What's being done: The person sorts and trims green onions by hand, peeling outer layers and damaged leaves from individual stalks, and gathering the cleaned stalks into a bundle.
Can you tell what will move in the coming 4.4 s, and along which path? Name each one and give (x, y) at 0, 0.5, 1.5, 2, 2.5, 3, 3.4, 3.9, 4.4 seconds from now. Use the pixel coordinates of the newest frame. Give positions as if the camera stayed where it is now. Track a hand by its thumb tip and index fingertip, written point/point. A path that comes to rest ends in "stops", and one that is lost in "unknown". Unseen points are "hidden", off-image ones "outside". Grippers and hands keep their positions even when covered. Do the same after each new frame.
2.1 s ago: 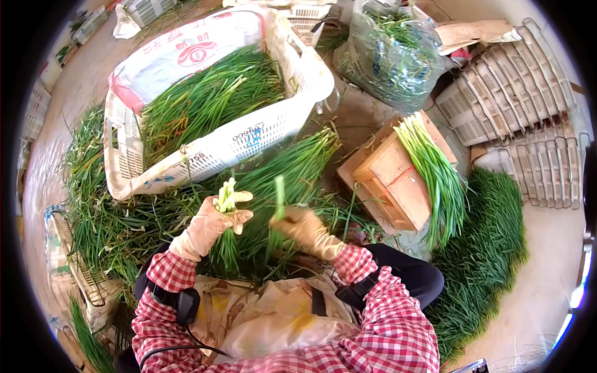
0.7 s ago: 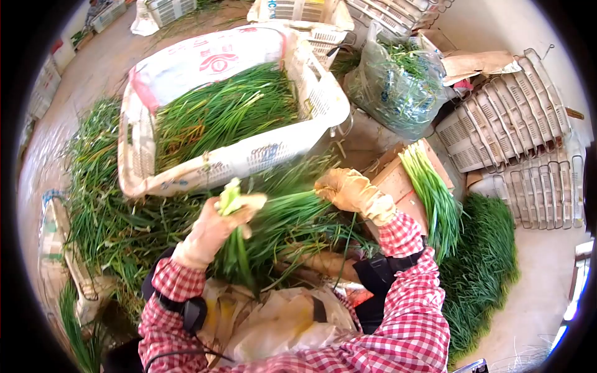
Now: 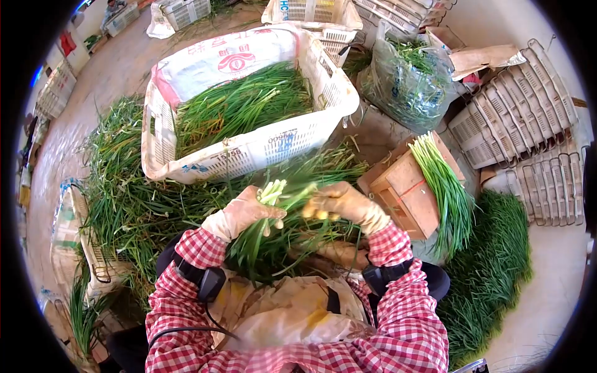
bundle of cleaned green onions: (261, 214) (265, 209) (250, 206) (257, 192) (251, 192) (261, 198) (261, 209) (252, 213) (260, 209)
left hand: (285, 214)/(277, 207) (280, 203)/(281, 207) (258, 183)/(265, 178) (272, 182)/(271, 193) (265, 178)/(272, 180) (278, 188)/(279, 176) (272, 196)/(264, 185) (267, 206)/(277, 203) (270, 190)/(273, 188)
right hand: (313, 205)/(307, 207) (310, 218)/(316, 187) (294, 232)/(292, 235) (341, 183)/(338, 191) (322, 169)/(315, 170) (284, 218)/(289, 215) (303, 213)/(302, 211) (322, 218)/(319, 184) (298, 205)/(298, 199)

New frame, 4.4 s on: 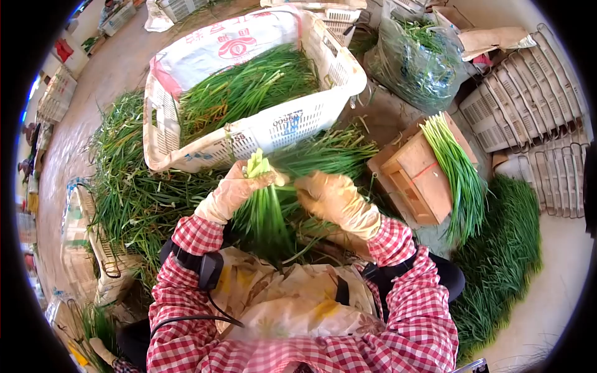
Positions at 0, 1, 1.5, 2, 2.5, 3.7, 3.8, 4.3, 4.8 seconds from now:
bundle of cleaned green onions: (263, 196) (262, 186) (269, 191) (295, 209) (284, 210) (268, 203) (273, 205) (276, 202) (281, 206)
left hand: (273, 175)/(276, 173) (276, 182)/(271, 169) (286, 184)/(286, 183) (316, 201)/(316, 195) (309, 207)/(301, 201) (294, 200)/(282, 195) (298, 204)/(286, 198) (287, 195)/(272, 181) (266, 155)/(278, 164)
right hand: (304, 190)/(303, 184) (365, 204)/(366, 201) (362, 216)/(366, 213) (358, 201)/(357, 198) (338, 185)/(340, 182) (381, 185)/(388, 176) (363, 190)/(372, 180) (299, 189)/(302, 176) (361, 179)/(362, 171)

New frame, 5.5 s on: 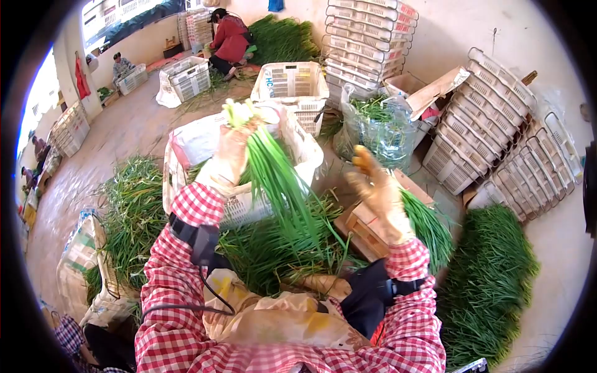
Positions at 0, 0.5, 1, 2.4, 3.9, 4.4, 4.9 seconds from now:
bundle of cleaned green onions: (266, 163) (362, 152) (424, 157) (397, 198) stops
bunch of untrimmed green onions: hidden hidden hidden hidden (306, 224) (294, 225) (298, 232)
left hand: (257, 121)/(263, 118) (398, 187)/(407, 159) (365, 114)/(374, 111) (395, 206)/(402, 191) (306, 240)/(304, 221) (289, 230)/(284, 234) (291, 235)/(279, 238)
right hand: (349, 179)/(363, 149) (347, 181)/(383, 152) (433, 175)/(437, 151) (394, 216)/(407, 192) stops

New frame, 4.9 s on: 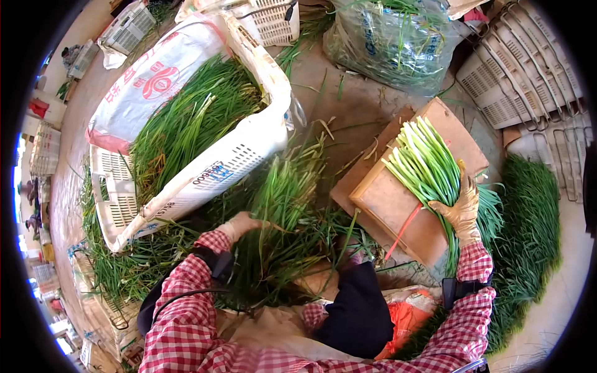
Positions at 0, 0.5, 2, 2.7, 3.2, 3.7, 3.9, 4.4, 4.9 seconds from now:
bundle of cleaned green onions: (437, 173) (443, 178) outside stops
bunch of untrimmed green onions: (278, 210) (131, 251) (183, 367) (182, 355) outside (174, 359) (174, 355) (176, 356) (171, 356)
left hand: (265, 224)/(254, 220) (138, 298)/(146, 264) outside/(198, 369) outside/(189, 362) outside/(180, 367) outside/(171, 357) outside/(180, 358) outside/(173, 355) outside/(164, 356)
right hand: (430, 205)/(463, 161) (433, 206)/(467, 163) (190, 360)/(165, 335) (136, 346)/(132, 336) (144, 352)/(150, 344) (146, 326)/(151, 318) (156, 324)/(164, 310) unknown

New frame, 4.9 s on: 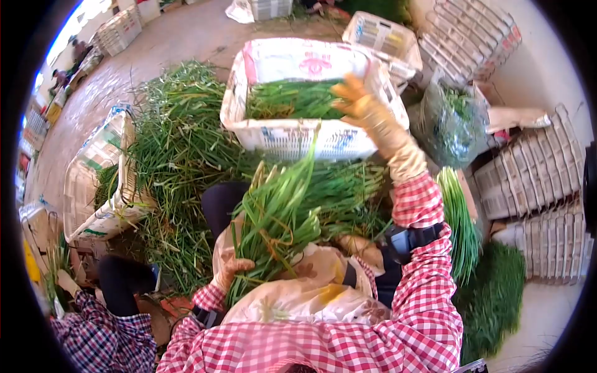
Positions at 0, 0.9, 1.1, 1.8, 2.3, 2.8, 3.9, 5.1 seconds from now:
bunch of untrimmed green onions: (271, 216) (280, 212) (279, 217) (205, 216) (211, 200) (245, 205) (206, 198) (208, 211)
left hand: (256, 264)/(245, 221) (271, 257)/(267, 224) (266, 259)/(270, 230) (186, 257)/(208, 228) (195, 257)/(216, 225) (238, 260)/(249, 224) (212, 246)/(232, 244) (204, 260)/(213, 277)
right hand: (352, 96)/(338, 71) (303, 204)/(302, 180) (319, 204)/(312, 192) (425, 81)/(417, 81) (321, 140)/(317, 152) (297, 202)/(296, 198) (286, 176)/(282, 167) (326, 92)/(326, 88)

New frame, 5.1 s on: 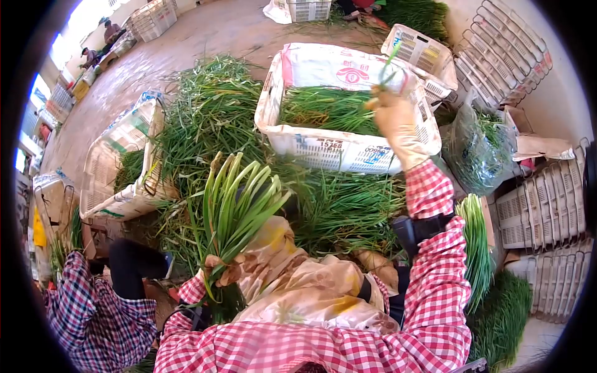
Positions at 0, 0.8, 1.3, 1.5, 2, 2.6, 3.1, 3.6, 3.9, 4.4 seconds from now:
bunch of untrimmed green onions: (233, 213) (244, 209) (251, 209) (257, 215) (258, 218) (238, 214) (263, 216) (276, 218) (287, 221) (294, 230)
left hand: (223, 260)/(230, 277) (227, 260)/(233, 272) (235, 243)/(262, 242) (245, 244)/(272, 232) (256, 259)/(277, 233) (243, 271)/(262, 236) (258, 274)/(272, 222) (269, 275)/(281, 232) (267, 280)/(281, 237) (275, 282)/(288, 232)
right hand: (366, 108)/(367, 104) (309, 209)/(310, 204) (310, 219)/(309, 213) (319, 267)/(307, 260) (417, 145)/(403, 147) (334, 176)/(319, 188) (375, 182)/(360, 189) (376, 188)/(355, 204) (374, 187)/(364, 200) (381, 178)/(369, 180)

